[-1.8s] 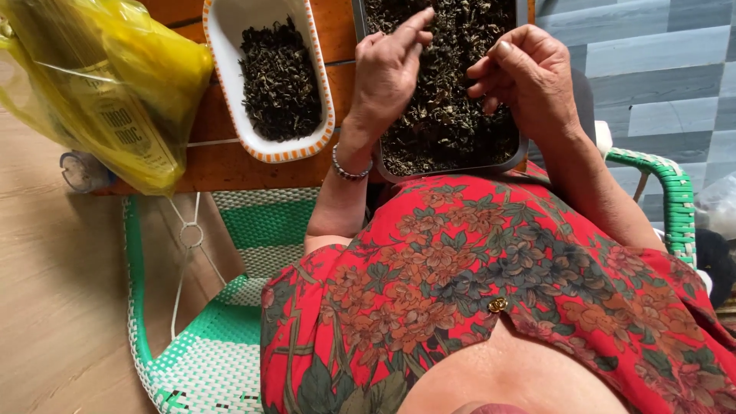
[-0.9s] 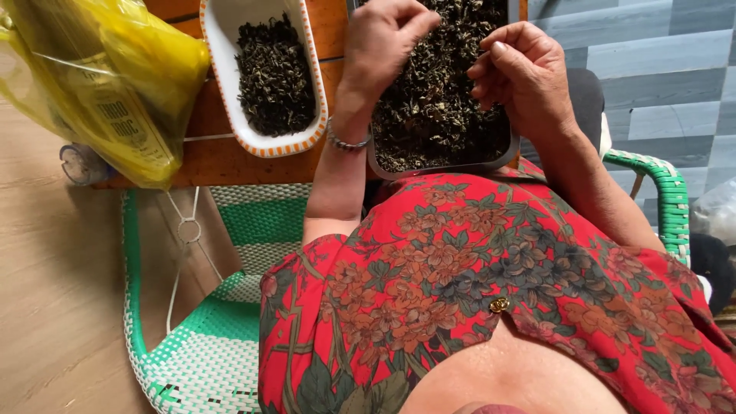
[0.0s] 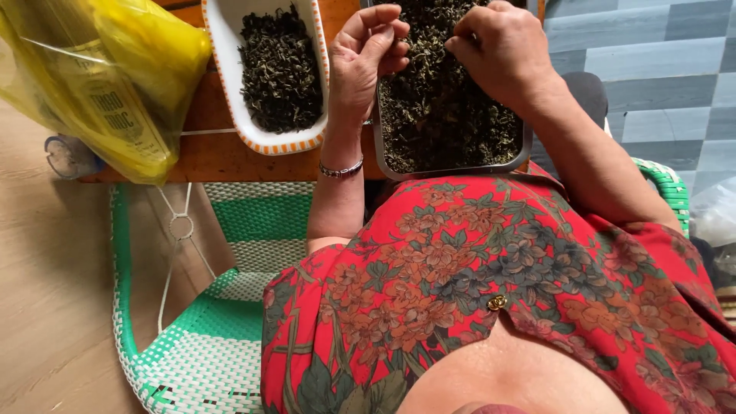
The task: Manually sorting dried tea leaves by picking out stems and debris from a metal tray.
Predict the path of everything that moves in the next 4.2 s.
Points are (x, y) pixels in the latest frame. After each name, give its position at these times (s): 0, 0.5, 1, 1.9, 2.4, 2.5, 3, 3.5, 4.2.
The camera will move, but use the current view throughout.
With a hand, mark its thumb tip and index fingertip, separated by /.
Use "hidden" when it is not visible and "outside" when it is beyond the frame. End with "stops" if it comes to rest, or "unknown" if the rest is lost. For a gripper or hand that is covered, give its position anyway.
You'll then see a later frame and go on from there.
left hand: (389, 25)/(396, 11) (389, 38)/(390, 39) (398, 65)/(394, 59) (424, 60)/(421, 64) (402, 65)/(396, 65) (407, 69)/(399, 67) (442, 77)/(441, 66) (431, 57)/(430, 48) (423, 60)/(422, 52)
right hand: (451, 40)/(461, 34) (463, 42)/(467, 45) (488, 42)/(494, 36) (470, 57)/(477, 60) (454, 50)/(457, 28) (450, 52)/(453, 35) (467, 42)/(470, 47) (475, 64)/(477, 48) (465, 67)/(473, 57)

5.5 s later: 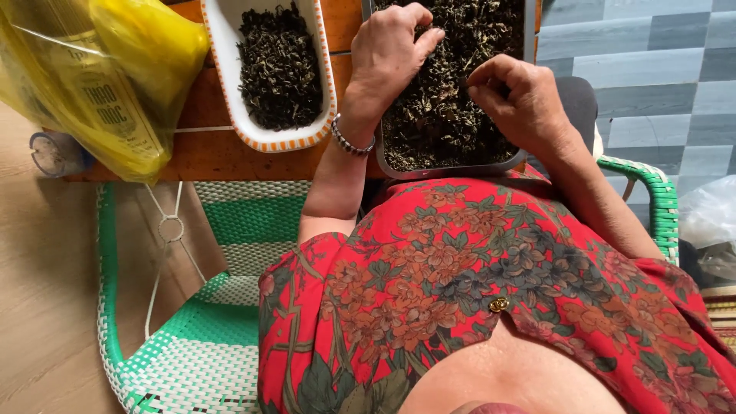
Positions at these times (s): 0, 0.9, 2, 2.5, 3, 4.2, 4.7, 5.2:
left hand: (443, 32)/(428, 24) (437, 42)/(424, 26) (428, 30)/(427, 46) (422, 25)/(420, 42) (424, 31)/(417, 47) unknown
right hand: (474, 89)/(472, 85) (475, 91)/(476, 89) (489, 39)/(491, 41) (465, 26)/(461, 26) (493, 27)/(488, 29) (488, 71)/(500, 75) (493, 71)/(504, 74) (512, 11)/outside

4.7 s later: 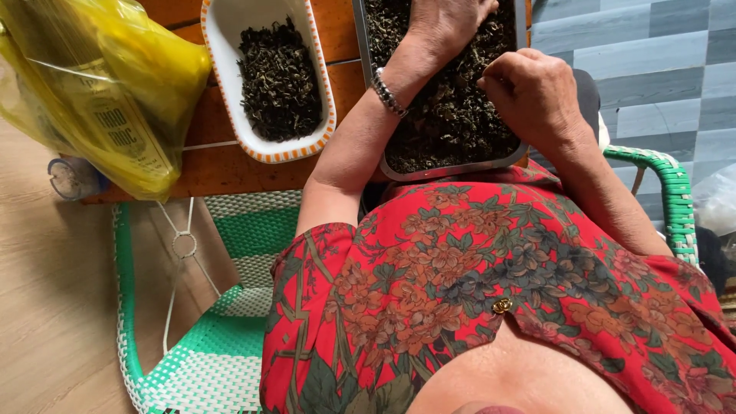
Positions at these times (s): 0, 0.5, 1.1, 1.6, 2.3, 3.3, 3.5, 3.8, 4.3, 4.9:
right hand: (484, 78)/(494, 79) (499, 18)/(499, 4) (469, 69)/(465, 67) (473, 86)/(469, 83) (497, 67)/(497, 66) (503, 72)/(501, 70) (497, 81)/(501, 74) (484, 89)/(494, 84) (450, 84)/(454, 78) (454, 65)/(450, 58)

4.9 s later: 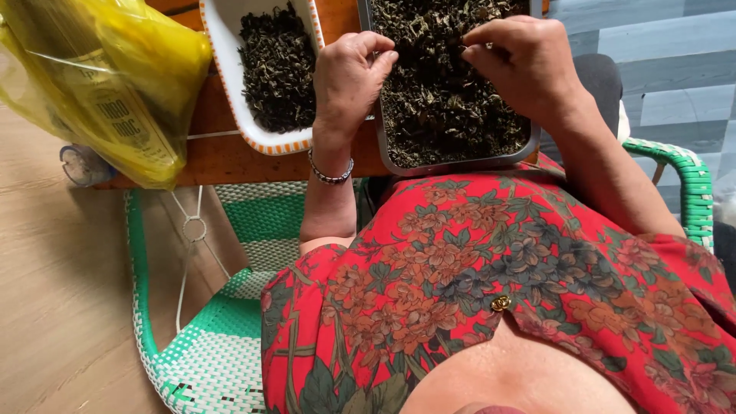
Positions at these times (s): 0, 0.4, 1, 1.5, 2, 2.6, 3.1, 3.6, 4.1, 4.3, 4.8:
pile of dried tea leaves: (449, 85) (456, 86) (450, 84) (459, 86) (458, 83) (457, 85) (461, 86) (463, 92) (457, 84) (454, 78) (458, 83)
left hand: (395, 52)/(392, 44) (428, 62)/(431, 41) (391, 50)/(386, 41) (472, 65)/(484, 34) (433, 35)/(437, 5) (415, 43)/(411, 19) (448, 58)/(444, 47) (466, 81)/(463, 73) (412, 48)/(406, 21) (415, 52)/(416, 23) (411, 28)/(410, 20)
right hand: (470, 47)/(467, 40) (522, 42)/(510, 33) (515, 69)/(502, 61) (527, 53)/(516, 54) (530, 58)/(529, 55) (509, 65)/(504, 71) (519, 55)/(527, 56) (527, 52)/(538, 53) (497, 20)/(508, 25) (470, 48)/(458, 37) (493, 79)/(488, 78)

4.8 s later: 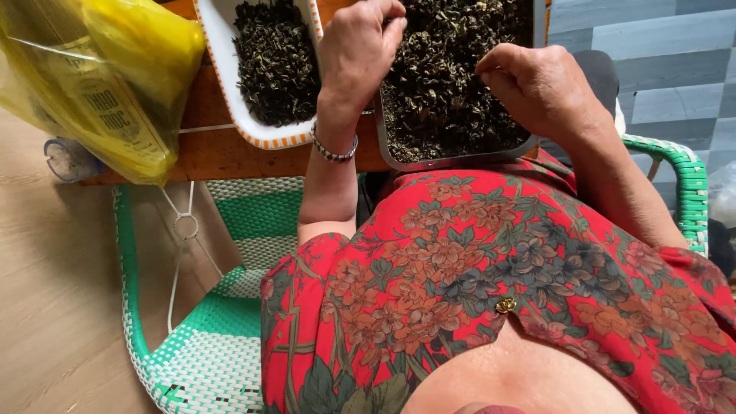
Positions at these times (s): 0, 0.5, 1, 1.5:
left hand: (405, 21)/(405, 13) (425, 16)/outside (379, 3)/(376, 32) (373, 10)/(383, 28)
right hand: (488, 74)/(482, 73) (488, 76)/(484, 77) (489, 77)/(485, 79) (446, 54)/(432, 37)

